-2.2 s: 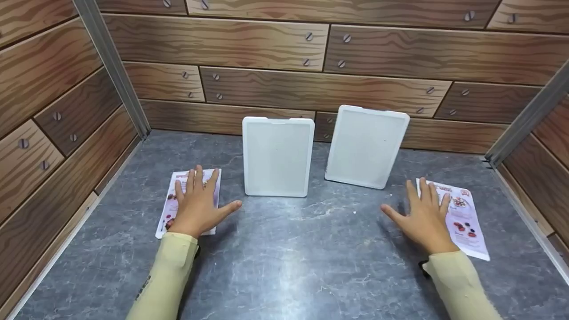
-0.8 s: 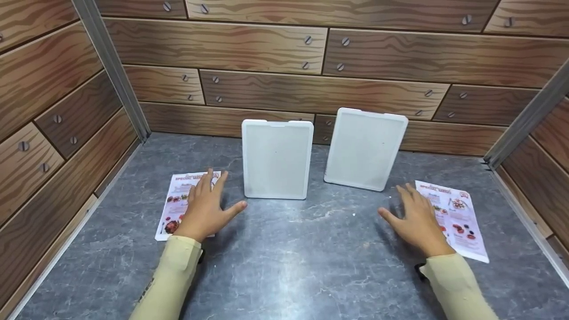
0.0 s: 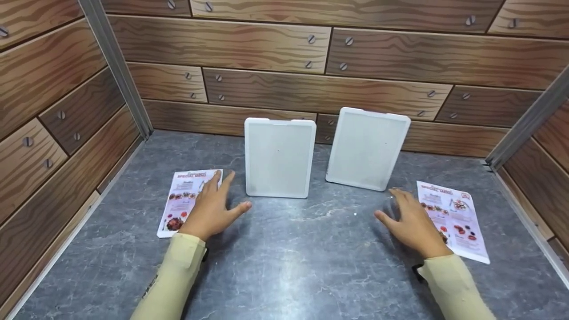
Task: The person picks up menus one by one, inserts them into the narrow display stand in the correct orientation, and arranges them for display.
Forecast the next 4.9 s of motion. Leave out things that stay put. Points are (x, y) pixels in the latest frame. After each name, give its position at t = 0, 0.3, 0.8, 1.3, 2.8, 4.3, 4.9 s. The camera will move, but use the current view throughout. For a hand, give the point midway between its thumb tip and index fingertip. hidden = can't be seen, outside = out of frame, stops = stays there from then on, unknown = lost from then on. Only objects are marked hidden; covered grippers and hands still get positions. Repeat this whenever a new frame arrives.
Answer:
left hand: (251, 191) (253, 191) (256, 192) (257, 193) (267, 198) (258, 182) (257, 178)
right hand: (388, 204) (386, 204) (383, 205) (380, 206) (375, 211) (356, 213) (326, 201)

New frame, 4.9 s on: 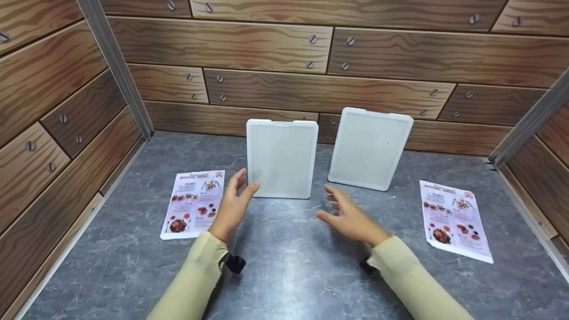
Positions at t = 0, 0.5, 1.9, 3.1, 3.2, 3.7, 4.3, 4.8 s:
white display stand: (370, 149) (370, 149) (370, 149) (369, 149) (369, 150) (367, 155) (369, 161) (369, 164)
left hand: (260, 179) (258, 175) (336, 181) (343, 177) (343, 178) (343, 185) (347, 194) (348, 197)
right hand: (328, 202) (314, 197) (373, 182) (391, 180) (391, 180) (391, 185) (394, 190) (395, 193)

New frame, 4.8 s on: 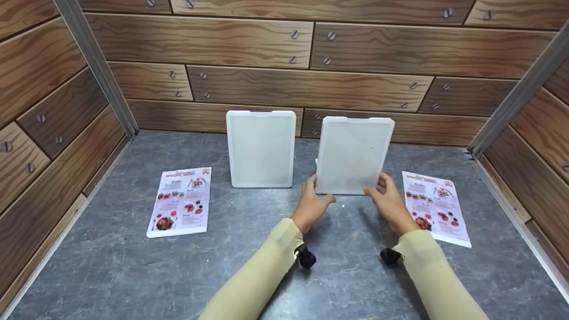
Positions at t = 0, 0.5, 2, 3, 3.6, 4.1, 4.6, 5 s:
left hand: (333, 189) (333, 192) (242, 174) (246, 176) (238, 173) (207, 192) (183, 205) (182, 206)
right hand: (378, 184) (379, 186) (298, 181) (300, 186) (312, 190) (311, 199) (309, 205) (308, 206)

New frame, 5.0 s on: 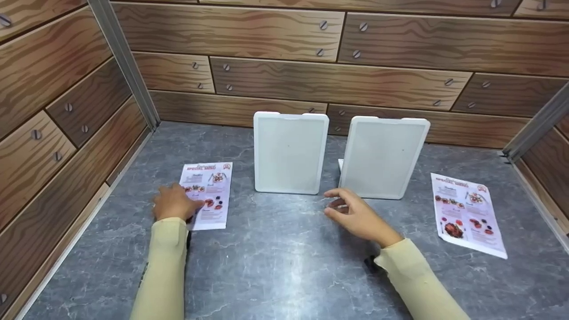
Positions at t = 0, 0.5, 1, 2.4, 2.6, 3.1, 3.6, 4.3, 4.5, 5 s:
pale purple menu sheet: (203, 196) (202, 197) (203, 192) (204, 165) (204, 159) (212, 153) (233, 159) (291, 180) (297, 190) (306, 190)
left hand: (202, 200) (203, 198) (192, 197) (195, 171) (197, 167) (205, 165) (226, 163) (276, 183) (284, 188) (287, 192)
right hand: (331, 206) (332, 207) (333, 207) (335, 204) (337, 203) (338, 202) (338, 200) (334, 198) (334, 201) (341, 198)

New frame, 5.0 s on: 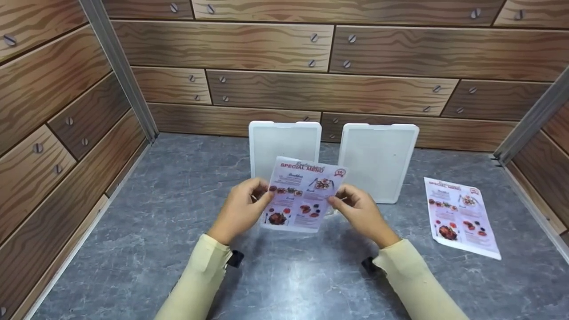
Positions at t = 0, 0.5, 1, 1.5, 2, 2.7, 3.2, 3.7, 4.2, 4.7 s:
pale purple menu sheet: (300, 196) (306, 194) (306, 197) (302, 206) (301, 208) (310, 192) (307, 193) (310, 192) (306, 191) (307, 187)
left hand: (283, 199) (284, 198) (283, 196) (278, 183) (273, 180) (291, 201) (289, 201) (293, 209) (287, 196) (283, 191)
right hand: (335, 203) (342, 195) (340, 196) (335, 201) (334, 202) (344, 190) (343, 192) (345, 189) (341, 193) (340, 195)

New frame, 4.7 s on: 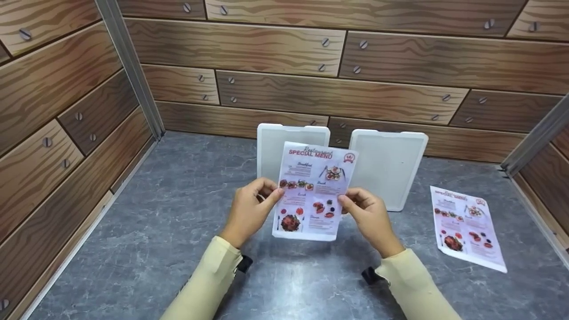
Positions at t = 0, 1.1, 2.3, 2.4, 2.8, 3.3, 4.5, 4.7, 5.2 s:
pale purple menu sheet: (313, 192) (308, 198) (315, 202) (314, 198) (315, 190) (337, 155) (356, 80) (355, 81) (350, 84)
left hand: (290, 195) (291, 197) (292, 195) (291, 194) (289, 188) (286, 167) (274, 134) stops
right hand: (346, 201) (340, 206) (344, 197) (343, 196) (347, 188) (364, 155) (380, 92) stops

